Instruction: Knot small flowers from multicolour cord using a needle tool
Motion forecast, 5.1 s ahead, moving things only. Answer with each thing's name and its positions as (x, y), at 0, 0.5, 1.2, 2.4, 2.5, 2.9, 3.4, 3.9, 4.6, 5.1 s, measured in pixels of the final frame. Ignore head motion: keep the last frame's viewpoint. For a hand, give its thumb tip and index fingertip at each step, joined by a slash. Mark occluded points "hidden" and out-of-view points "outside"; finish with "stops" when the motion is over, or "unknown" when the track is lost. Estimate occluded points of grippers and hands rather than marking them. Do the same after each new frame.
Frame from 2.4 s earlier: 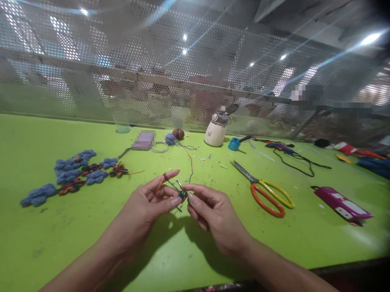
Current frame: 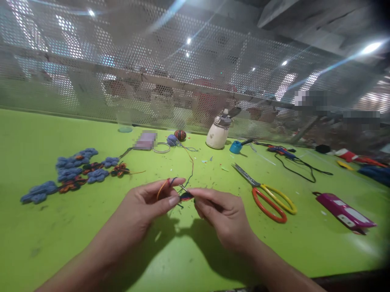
small multicolour cord flower: (186, 196) (184, 202) (184, 209) (179, 196) (178, 198) (178, 205) (179, 211) (178, 209) (175, 198) (173, 191)
green-handled needle hook tool: (195, 200) (196, 205) hidden (192, 204) (192, 204) (195, 207) (199, 210) (197, 211) (193, 204) (195, 199)
left hand: (182, 194)/(181, 182) (180, 197)/(184, 186) (184, 198)/(188, 189) (178, 194)/(181, 187) (178, 196)/(181, 188) (179, 203)/(183, 204) (182, 206)/(186, 204) (180, 208)/(184, 206) (177, 197)/(181, 187) (175, 190)/(177, 178)
right hand: (197, 202)/(187, 193) (201, 206)/(183, 200) (213, 212)/(185, 206) (194, 206)/(179, 195) (198, 208)/(178, 197) (214, 215)/(181, 205) (205, 220)/(183, 210) (202, 220)/(187, 213) (196, 212)/(181, 197) (199, 209)/(177, 191)

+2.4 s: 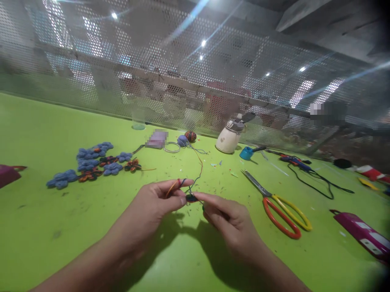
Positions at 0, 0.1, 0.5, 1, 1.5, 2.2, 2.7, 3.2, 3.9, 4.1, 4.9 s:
small multicolour cord flower: (191, 198) (190, 200) (189, 207) (189, 212) (188, 211) (185, 199) (184, 192) (185, 188) (190, 194) (191, 196) (189, 206)
green-handled needle hook tool: (204, 207) (204, 207) (206, 211) (209, 214) (207, 215) (203, 208) (205, 203) (191, 215) (213, 207) (213, 207) hidden
left hand: (191, 196)/(193, 189) (191, 197)/(193, 190) (191, 205)/(194, 207) (193, 208)/(197, 206) (190, 210)/(194, 208) (188, 198)/(192, 188) (187, 191)/(188, 179) (182, 187)/(188, 187) (190, 192)/(193, 188) (190, 193)/(194, 188) (190, 202)/(188, 201)
right hand: (205, 209)/(191, 196) (209, 212)/(190, 199) (224, 221)/(191, 206) (214, 225)/(194, 212) (212, 225)/(196, 216) (206, 216)/(191, 199) (208, 213)/(188, 192) (187, 198)/(183, 185) (218, 215)/(194, 193) (221, 218)/(195, 194) (219, 228)/(193, 205)

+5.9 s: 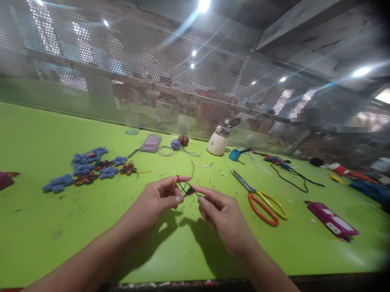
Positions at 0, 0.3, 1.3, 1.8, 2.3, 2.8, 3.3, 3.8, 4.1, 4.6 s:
small multicolour cord flower: (190, 191) (186, 192) (184, 196) (185, 192) (185, 191) (180, 187) (181, 186) (181, 189) (182, 194) (182, 195)
green-handled needle hook tool: (199, 199) (196, 201) (192, 201) (191, 201) (200, 199) (187, 189) (188, 193) (188, 193) (187, 195) (187, 197)
left hand: (186, 196)/(190, 180) (184, 192)/(186, 182) (186, 197)/(188, 180) (184, 195)/(185, 179) (187, 192)/(187, 177) (183, 186)/(181, 172) (183, 187)/(178, 168) (181, 192)/(181, 173) (183, 198)/(189, 180) (183, 199)/(187, 174)
right hand: (198, 198)/(190, 188) (196, 198)/(188, 187) (192, 202)/(183, 193) (189, 196)/(183, 189) (194, 197)/(183, 188) (192, 195)/(179, 183) (187, 193)/(179, 186) (188, 195)/(179, 185) (185, 194)/(179, 192) (183, 195)/(179, 194)

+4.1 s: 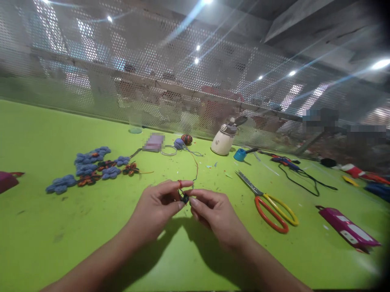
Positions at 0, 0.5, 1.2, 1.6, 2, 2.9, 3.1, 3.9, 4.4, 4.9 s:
green-handled needle hook tool: (191, 200) (191, 202) (195, 198) (209, 201) (211, 202) (213, 204) (198, 201) (195, 199) stops
left hand: (187, 203)/(193, 184) (186, 204)/(191, 177) (187, 200)/(188, 174) (189, 200)/(186, 173) (188, 201)/(186, 175) (184, 199)/(183, 183) (185, 200)/(178, 196) (190, 197)/(172, 163) (191, 197)/(173, 163) (191, 194)/(173, 162)
right hand: (189, 199)/(182, 196) (187, 200)/(183, 198) (195, 200)/(189, 189) (200, 202)/(191, 194) (203, 202)/(193, 197) (204, 205)/(195, 202) (200, 205)/(194, 205) (194, 197)/(186, 185) (194, 198)/(187, 188) (195, 198)/(187, 191)

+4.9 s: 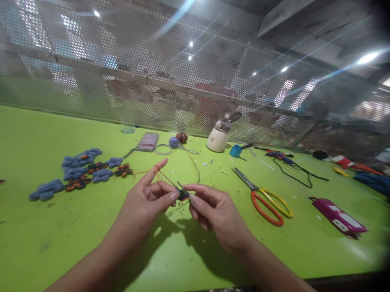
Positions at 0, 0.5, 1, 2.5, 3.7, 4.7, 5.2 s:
small multicolour cord flower: (183, 195) (184, 195) (183, 194) (181, 190) (184, 192) (185, 205) (183, 202)
green-handled needle hook tool: (190, 198) (193, 197) (191, 196) (192, 193) (194, 196) (202, 202) (206, 204)
left hand: (184, 193)/(166, 161) (184, 193)/(168, 162) (181, 192)/(166, 162) (181, 191)/(164, 161) (182, 192)/(174, 165) (181, 199)/(187, 184) (179, 196)/(183, 185)
right hand: (188, 197)/(181, 190) (184, 200)/(189, 203) (185, 200)/(190, 199) (189, 199)/(181, 186) (194, 198)/(185, 188) (217, 216)/(187, 205) (208, 213)/(188, 202)

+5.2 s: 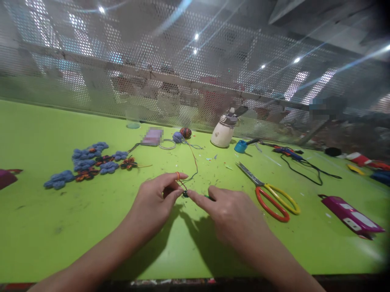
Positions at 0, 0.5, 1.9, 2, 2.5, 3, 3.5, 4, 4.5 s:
small multicolour cord flower: (185, 194) (184, 192) (184, 194) (184, 194) (184, 194) (185, 196) (191, 188) (190, 188) (182, 194)
green-handled needle hook tool: (208, 197) (204, 196) (205, 198) (205, 198) (206, 198) (209, 195) (212, 193) (204, 190) (199, 198)
left hand: (182, 188)/(186, 178) (180, 184)/(184, 179) (183, 187)/(183, 177) (184, 187)/(183, 177) (183, 187)/(183, 178) (185, 189)/(185, 182) (188, 189)/(183, 165) (187, 187)/(181, 165) (181, 191)/(181, 172)
right hand: (211, 206)/(191, 195) (205, 203)/(189, 192) (212, 210)/(188, 195) (213, 210)/(188, 195) (214, 209)/(188, 195) (215, 209)/(189, 196) (205, 193)/(192, 186) (200, 196)/(189, 187) (207, 203)/(186, 196)

